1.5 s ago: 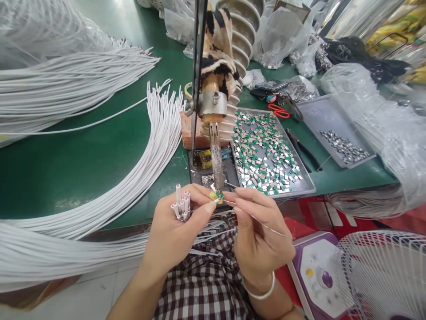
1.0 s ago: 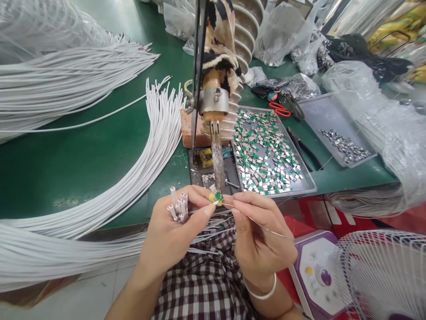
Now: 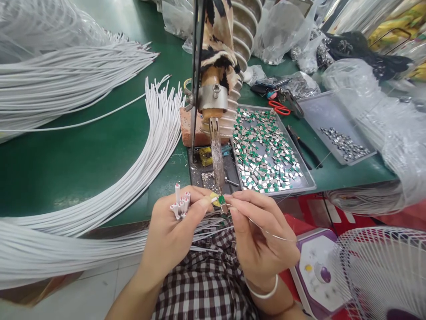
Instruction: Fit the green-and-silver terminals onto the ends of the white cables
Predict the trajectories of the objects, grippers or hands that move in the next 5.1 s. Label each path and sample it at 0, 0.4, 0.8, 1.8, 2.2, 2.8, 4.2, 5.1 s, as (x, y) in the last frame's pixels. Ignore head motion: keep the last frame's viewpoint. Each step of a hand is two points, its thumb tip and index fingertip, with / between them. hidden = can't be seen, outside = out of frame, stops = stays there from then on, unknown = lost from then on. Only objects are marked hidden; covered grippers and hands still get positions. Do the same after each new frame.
bunch of white cables: (181, 204) (186, 216) (154, 241) (184, 246) (185, 246) (172, 235) (178, 229) (168, 225)
thin solder wire: (264, 229) (262, 214) (288, 241) (261, 237) (261, 224) (253, 191) (278, 203) hidden
small metal rod tool: (232, 182) (232, 182) (232, 182) (232, 182) (232, 182) hidden (239, 195) (228, 185)
left hand: (205, 197)/(209, 213) (213, 204)/(217, 222) (154, 211)/(190, 227) (216, 226)/(215, 237) (216, 228)/(216, 236) (202, 223)/(207, 232) (204, 220)/(208, 232) (199, 214)/(204, 215)
right hand: (235, 211)/(232, 202) (229, 210)/(228, 198) (255, 229)/(235, 236) (226, 230)/(215, 232) (225, 226)/(217, 237) (227, 181)/(222, 188) (246, 188)/(244, 194) (260, 156)/(253, 165)

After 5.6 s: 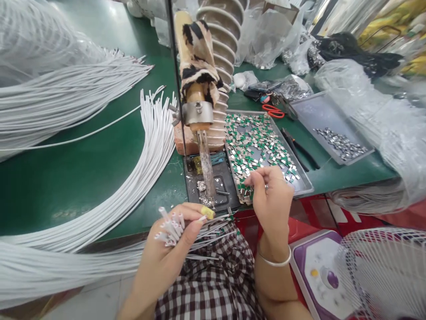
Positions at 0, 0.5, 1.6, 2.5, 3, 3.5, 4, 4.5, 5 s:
bunch of white cables: (171, 228) (184, 218) (174, 214) (187, 216) (182, 217) (175, 212) (177, 215) (177, 217) (172, 213)
thin solder wire: hidden (259, 215) (259, 230) (253, 211) (253, 213) (259, 230) (259, 232) (260, 215) (255, 229)
green-and-silver terminal: (248, 182) (219, 208) (218, 204) (219, 211) (215, 208) (213, 200) (211, 202) (210, 201) (213, 199)
left hand: (198, 217)/(204, 224) (207, 207)/(212, 217) (203, 207)/(208, 219) (207, 211)/(212, 219) (207, 213)/(211, 224) (205, 207)/(207, 216) (205, 210)/(206, 221) (204, 210)/(207, 223) (202, 205)/(205, 218)
right hand: (249, 172)/(247, 180) (226, 200)/(219, 201) (230, 210)/(222, 208) (227, 207)/(221, 219) (232, 205)/(217, 208) (230, 210)/(219, 205) (231, 217)/(223, 209) (243, 208)/(228, 204) (229, 208)/(220, 204)

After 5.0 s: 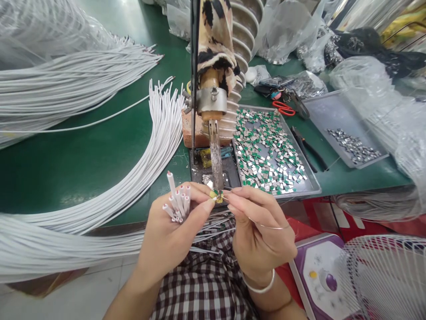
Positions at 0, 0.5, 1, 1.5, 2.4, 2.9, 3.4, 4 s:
bunch of white cables: (178, 204) (183, 214) (206, 239) (188, 234) (192, 229) (190, 212) (190, 211) (182, 210)
thin solder wire: (262, 225) (267, 223) (266, 242) (258, 233) (262, 215) (263, 207) (259, 211) (259, 220)
green-and-silver terminal: (219, 193) (222, 204) hidden hidden hidden hidden hidden hidden
left hand: (208, 199)/(211, 211) (215, 209)/(217, 217) (219, 230)/(227, 244) (216, 225)/(219, 233) (216, 223)/(220, 231) (213, 203)/(216, 214) (213, 204)/(217, 216) (209, 201)/(212, 215)
right hand: (235, 203)/(228, 197) (240, 208)/(231, 198) (224, 235)/(222, 227) (227, 225)/(214, 227) (247, 166)/(243, 169) (233, 199)/(226, 194) (227, 203)/(220, 198) (236, 205)/(230, 205)

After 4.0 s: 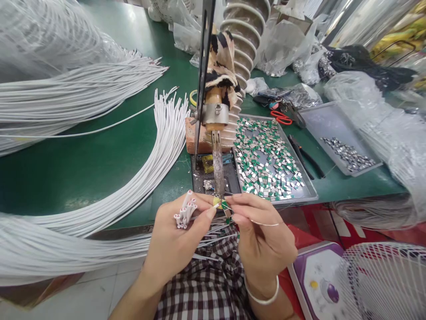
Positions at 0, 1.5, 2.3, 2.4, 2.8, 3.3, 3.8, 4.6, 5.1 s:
bunch of white cables: (185, 213) (185, 203) (186, 206) (186, 206) (185, 208) (178, 216) (201, 247) (185, 239) (190, 234)
thin solder wire: (258, 223) (254, 225) (254, 223) (253, 225) (257, 224) (267, 229) (254, 255) (274, 187) (274, 185)
green-and-silver terminal: (226, 207) (221, 198) (223, 204) (224, 204) (225, 208) (231, 219) hidden hidden hidden
left hand: (210, 205)/(214, 218) (214, 205)/(212, 216) (209, 202)/(207, 219) (209, 201)/(208, 219) (209, 204)/(209, 222) (201, 207)/(210, 222) (224, 256)/(219, 224) (210, 234)/(215, 242) (213, 231)/(220, 237)
right hand: (237, 209)/(231, 209) (234, 208)/(227, 204) (236, 209)/(233, 206) (234, 209)/(233, 205) (236, 212)/(237, 206) (238, 217)/(234, 214) (212, 245)/(208, 247) (246, 188)/(247, 186) (246, 184)/(248, 183)

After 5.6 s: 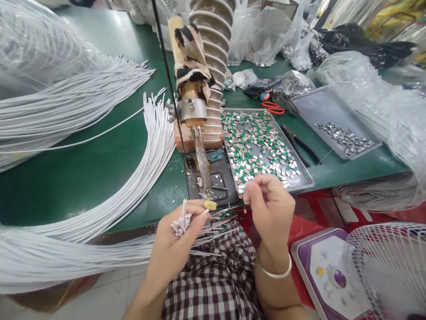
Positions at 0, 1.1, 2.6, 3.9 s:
bunch of white cables: (181, 222) (179, 213) (188, 209) (184, 212)
thin solder wire: hidden (259, 197) (258, 211) (249, 208)
right hand: (245, 181)/(244, 187) (245, 193)/(235, 189) (240, 201)/(220, 203) (225, 203)/(216, 196)

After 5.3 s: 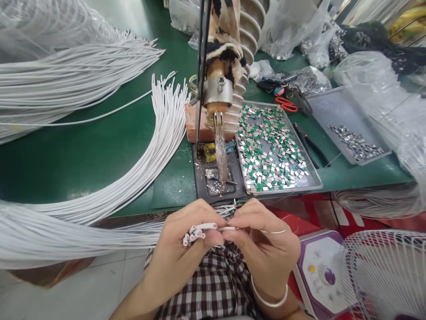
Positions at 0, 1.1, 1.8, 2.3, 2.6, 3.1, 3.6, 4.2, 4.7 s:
bunch of white cables: (196, 234) (183, 221) (188, 210) (196, 205) (193, 205) (189, 205) (186, 206) (197, 201) (183, 193)
thin solder wire: (272, 232) hidden hidden (266, 200) (265, 201) (268, 204) (262, 214) (263, 202) (268, 218)
green-and-silver terminal: hidden hidden hidden (229, 193) (227, 193) (229, 193) (228, 194) (228, 195) (220, 184)
left hand: (222, 225)/(226, 237) (212, 216)/(216, 224) (210, 206)/(219, 209) (218, 197)/(225, 209) (216, 197)/(224, 208) (213, 195)/(218, 207) (211, 196)/(218, 207) (218, 200)/(218, 215) (214, 192)/(213, 203)
right hand: (223, 227)/(225, 225) (254, 173)/(250, 178) (260, 169)/(255, 170) (231, 197)/(231, 196) (229, 194)/(228, 194) (246, 194)/(237, 193) (238, 203)/(232, 197) (243, 193)/(225, 206) (234, 198)/(229, 191)

